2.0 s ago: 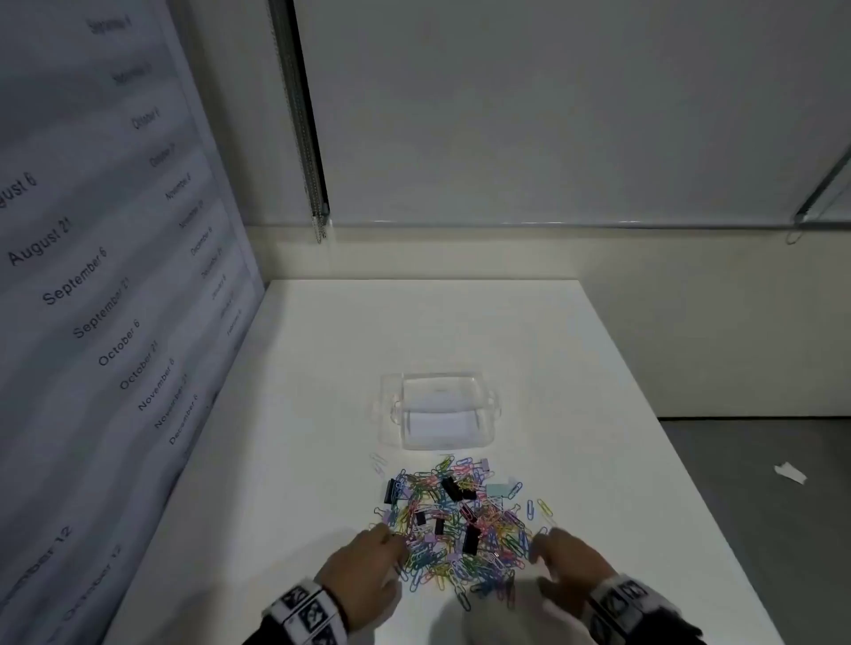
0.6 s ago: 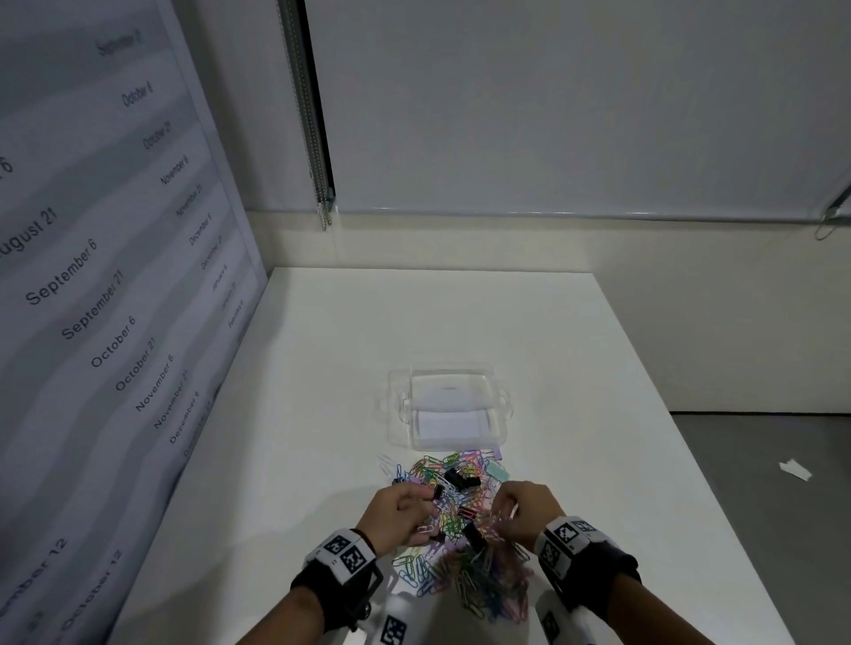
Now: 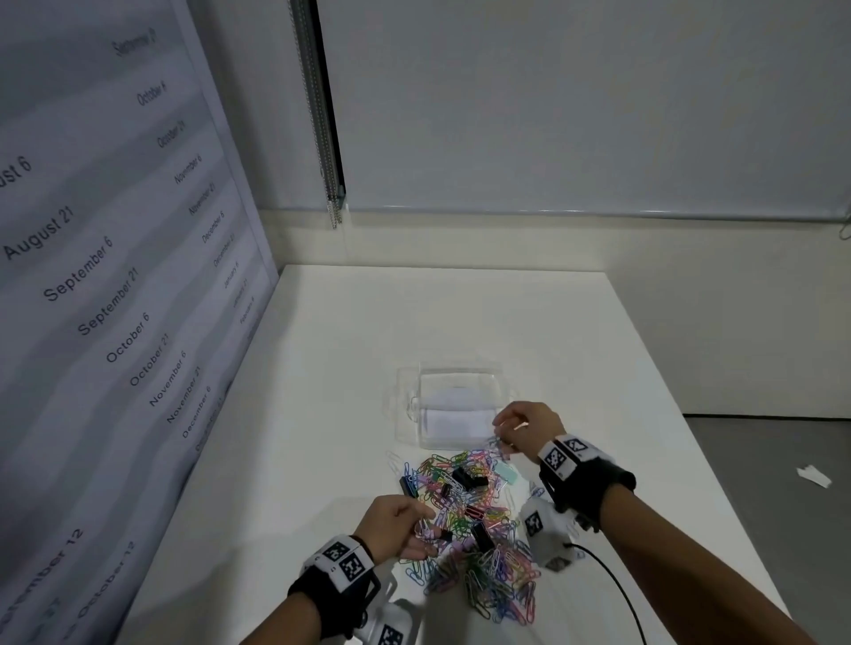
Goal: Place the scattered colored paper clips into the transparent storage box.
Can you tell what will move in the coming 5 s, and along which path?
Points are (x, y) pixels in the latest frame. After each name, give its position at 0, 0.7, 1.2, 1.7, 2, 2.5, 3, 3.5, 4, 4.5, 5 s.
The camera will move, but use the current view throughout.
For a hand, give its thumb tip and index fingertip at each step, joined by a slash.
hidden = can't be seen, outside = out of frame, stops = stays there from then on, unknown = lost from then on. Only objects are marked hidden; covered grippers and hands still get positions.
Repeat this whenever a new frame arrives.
pile of colored paper clips: (468, 535) (479, 536) (470, 544) (485, 543) (485, 543) (485, 543) (475, 535) (471, 546) (479, 548) stops
left hand: (420, 504)/(434, 518) (440, 505)/(454, 509) (452, 507)/(461, 505) (440, 472)/(463, 477) (452, 411)/(462, 415) (449, 495)/(447, 474) (460, 561)/(453, 531) (423, 518)/(435, 519) (429, 484)/(452, 492) (454, 481)/(467, 472) (458, 412)/(464, 408)
right hand: (505, 433)/(498, 433) (523, 468)/(508, 458) (456, 529)/(463, 512) (505, 515)/(511, 515) (555, 520)/(544, 512) (542, 547)/(542, 495) (488, 566)/(488, 551) (527, 525)/(508, 519) (505, 557)/(507, 519) (509, 553)/(515, 510) (520, 540)/(519, 547)

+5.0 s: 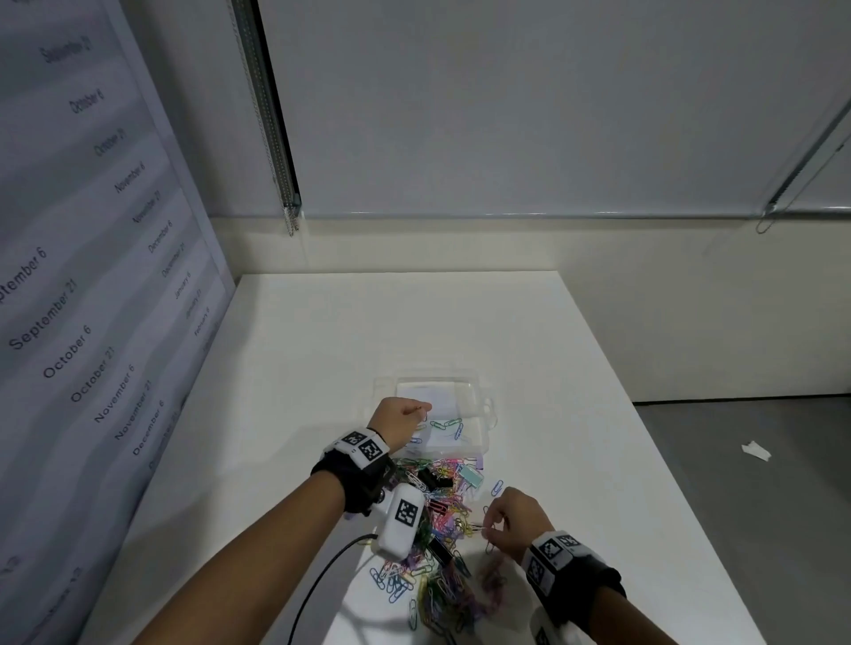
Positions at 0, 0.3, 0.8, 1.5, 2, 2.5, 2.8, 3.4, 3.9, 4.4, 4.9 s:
pile of colored paper clips: (445, 543) (445, 543) (445, 543) (437, 544) (445, 543) (442, 538) (442, 538) (422, 541) (428, 541) stops
small purple binder clip: hidden hidden hidden hidden hidden hidden (496, 487) (529, 471) stops
left hand: (418, 408)/(425, 405) (398, 429)/(408, 428) (412, 412)/(419, 414) (398, 518)/(406, 504) (424, 542)/(423, 510) (410, 545)/(413, 522) (407, 539)/(413, 525) (378, 532)/(385, 500) (404, 536)/(399, 502) (428, 547)/(420, 519) (397, 518)/(406, 515)
right hand: (484, 529)/(483, 535) (487, 527)/(480, 526) (468, 540)/(468, 495) (469, 521)/(461, 512) (488, 510)/(475, 511) (481, 439)/(460, 425) (496, 465)/(481, 467) (448, 526)/(436, 506) (464, 534)/(461, 510) (440, 553)/(443, 530) (464, 533)/(452, 512)

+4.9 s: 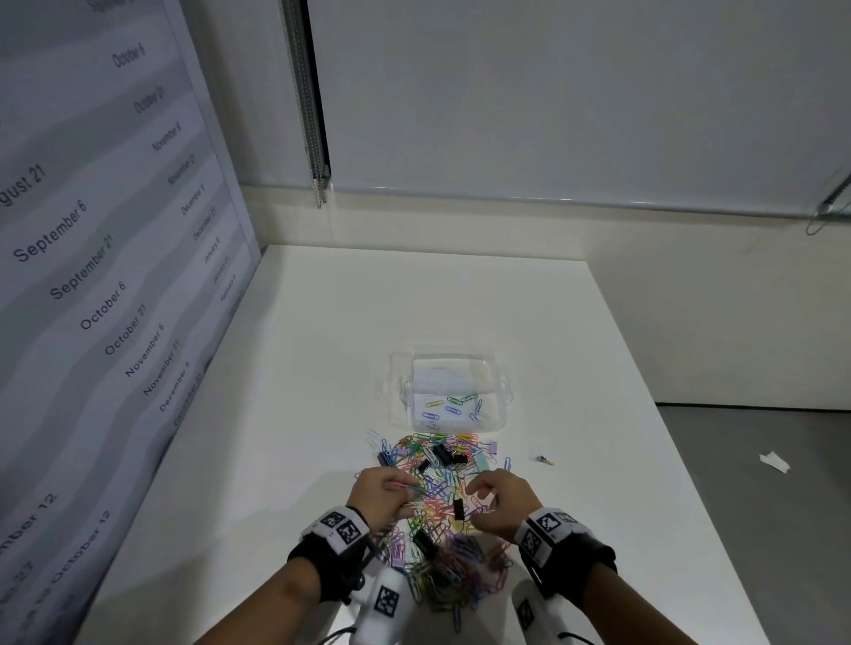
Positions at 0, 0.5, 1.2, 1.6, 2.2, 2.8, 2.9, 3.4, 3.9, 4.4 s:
left hand: (408, 493)/(418, 491) (419, 435)/(433, 433) (425, 421)/(434, 410) (419, 438)/(434, 425) (432, 500)/(446, 452) (433, 470)/(447, 440) (433, 470)/(445, 427) (427, 469)/(432, 469) (421, 430)/(430, 424) (429, 404)/(437, 397)
right hand: (474, 514)/(463, 493) (477, 520)/(474, 517) (491, 406)/(476, 400) (502, 424)/(474, 419) (464, 499)/(453, 453) (458, 487)/(459, 435) (455, 497)/(458, 441) (481, 455)/(468, 461) (469, 434)/(462, 433) (479, 473)/(468, 475)

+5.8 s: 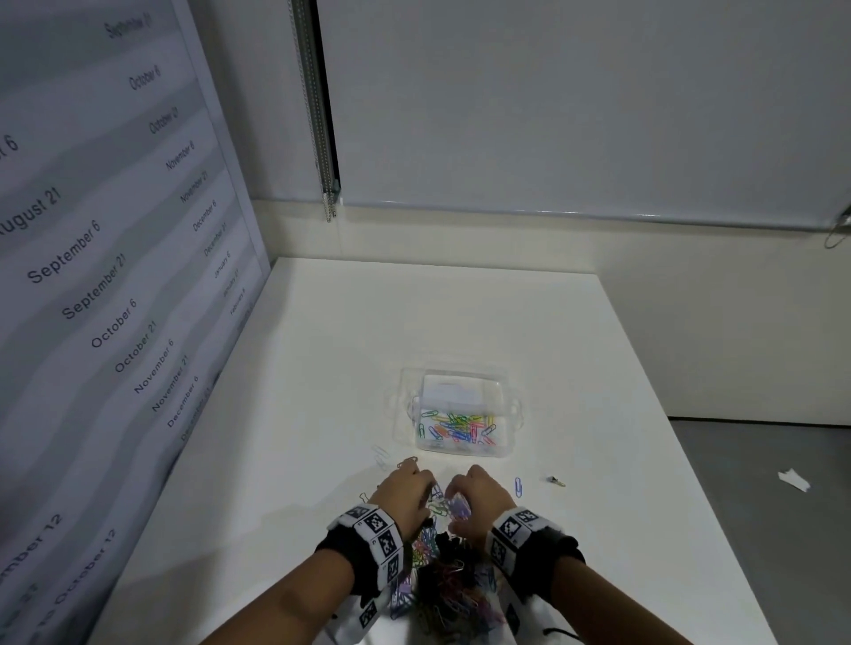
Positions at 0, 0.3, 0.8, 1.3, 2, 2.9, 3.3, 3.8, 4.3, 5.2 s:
pile of colored paper clips: (445, 552) (461, 564) (457, 552) (457, 552) (457, 552) (457, 552) (457, 552) (464, 555) (460, 564) (452, 571)
large black binder clip: (385, 484) (385, 484) (385, 484) hidden hidden (381, 491) (377, 494) (371, 499) (366, 504) (366, 504)
left hand: (424, 502)/(429, 480) (437, 501)/(439, 474) (440, 513)/(453, 505) (447, 463)/(450, 462) (432, 419)/(440, 413) (391, 496)/(392, 483) (396, 470)/(385, 434) (451, 498)/(453, 476) (437, 518)/(441, 512) (429, 413)/(439, 412)
right hand: (452, 528)/(449, 495) (485, 486)/(464, 496) (502, 406)/(479, 408) (456, 515)/(469, 467) (484, 479)/(473, 475) (445, 512)/(434, 482) (471, 496)/(467, 475) (474, 514)/(467, 485) (464, 531)/(455, 527) (480, 445)/(462, 439)

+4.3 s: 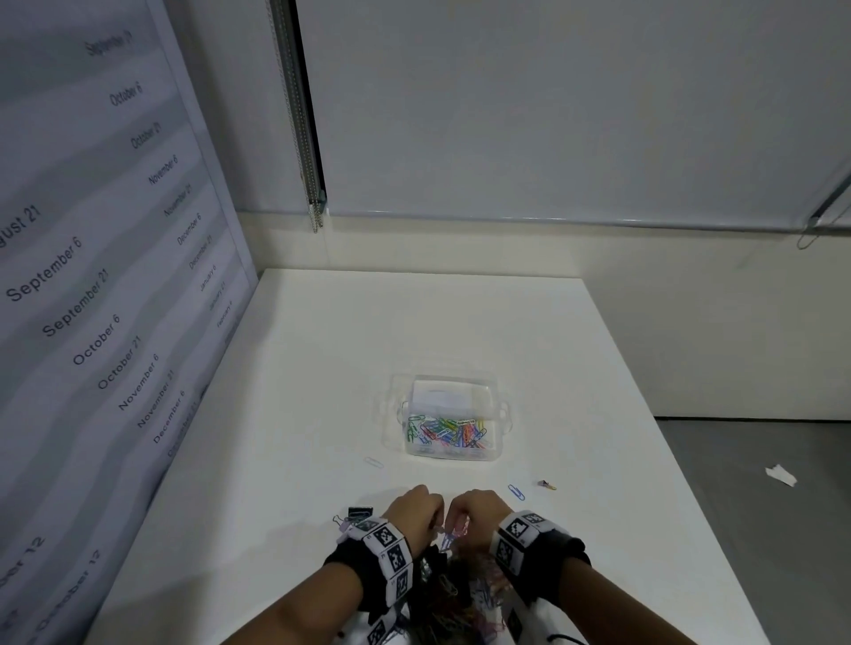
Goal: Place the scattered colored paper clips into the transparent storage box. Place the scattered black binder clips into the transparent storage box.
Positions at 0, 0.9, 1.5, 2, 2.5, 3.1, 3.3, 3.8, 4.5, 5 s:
transparent storage box: (448, 418) (448, 415) (443, 456) stops
pile of colored paper clips: (451, 572) (445, 579) (445, 579) (444, 580) (441, 593) (431, 604) (431, 604) (441, 602) (452, 594) (463, 591)
black binder clip: hidden hidden (415, 605) (417, 611) (414, 612) (382, 587) (372, 580) (349, 562) stops
left hand: (430, 526)/(434, 520) (419, 420)/(429, 419) (422, 512)/(443, 517) outside/(449, 545) (435, 643)/(431, 551) (404, 553)/(408, 545) (368, 549)/(375, 535) (438, 643)/(433, 565) (428, 566)/(436, 560) (434, 482)/(443, 483)
right hand: (457, 538)/(448, 535) (471, 451)/(452, 446) (487, 522)/(468, 517) (463, 613)/(453, 559) (470, 633)/(459, 599) outside/(453, 585) outside/(431, 562) (472, 572)/(447, 580) (488, 575)/(467, 583) (485, 482)/(471, 475)

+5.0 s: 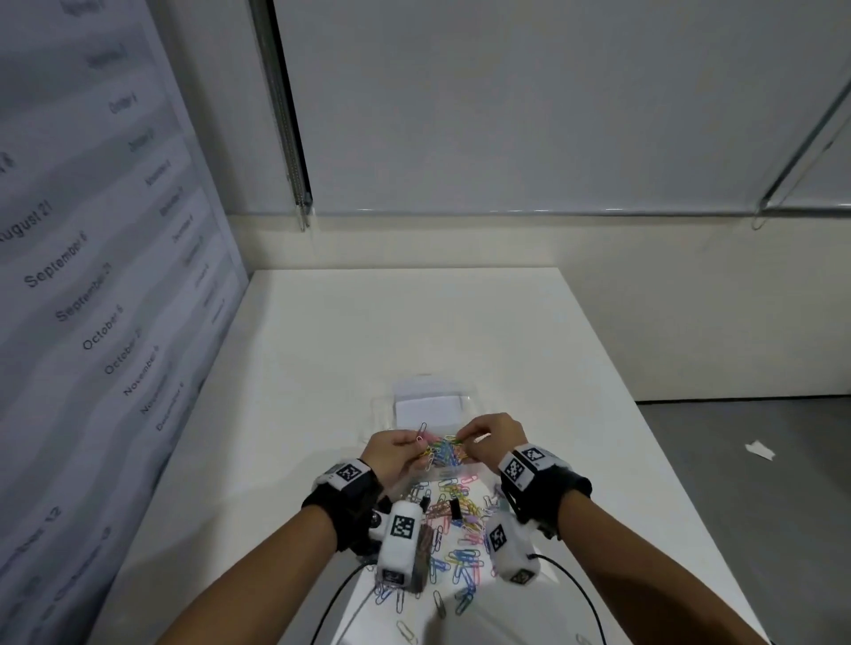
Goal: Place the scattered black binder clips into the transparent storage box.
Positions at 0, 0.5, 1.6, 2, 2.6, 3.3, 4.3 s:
mint green binder clip: (504, 511) (504, 511) (545, 504) stops
left hand: (423, 449)/(431, 448) (422, 436)/(433, 432) (432, 486)/(448, 481) (408, 618)/(434, 538) (416, 554)/(426, 543) (408, 458)/(419, 454) (432, 554)/(432, 533)
right hand: (469, 446)/(457, 441) (496, 450)/(468, 442) (533, 517)/(540, 494) (489, 570)/(498, 510) (481, 529)/(463, 539) (487, 448)/(463, 449) (470, 535)/(463, 535)

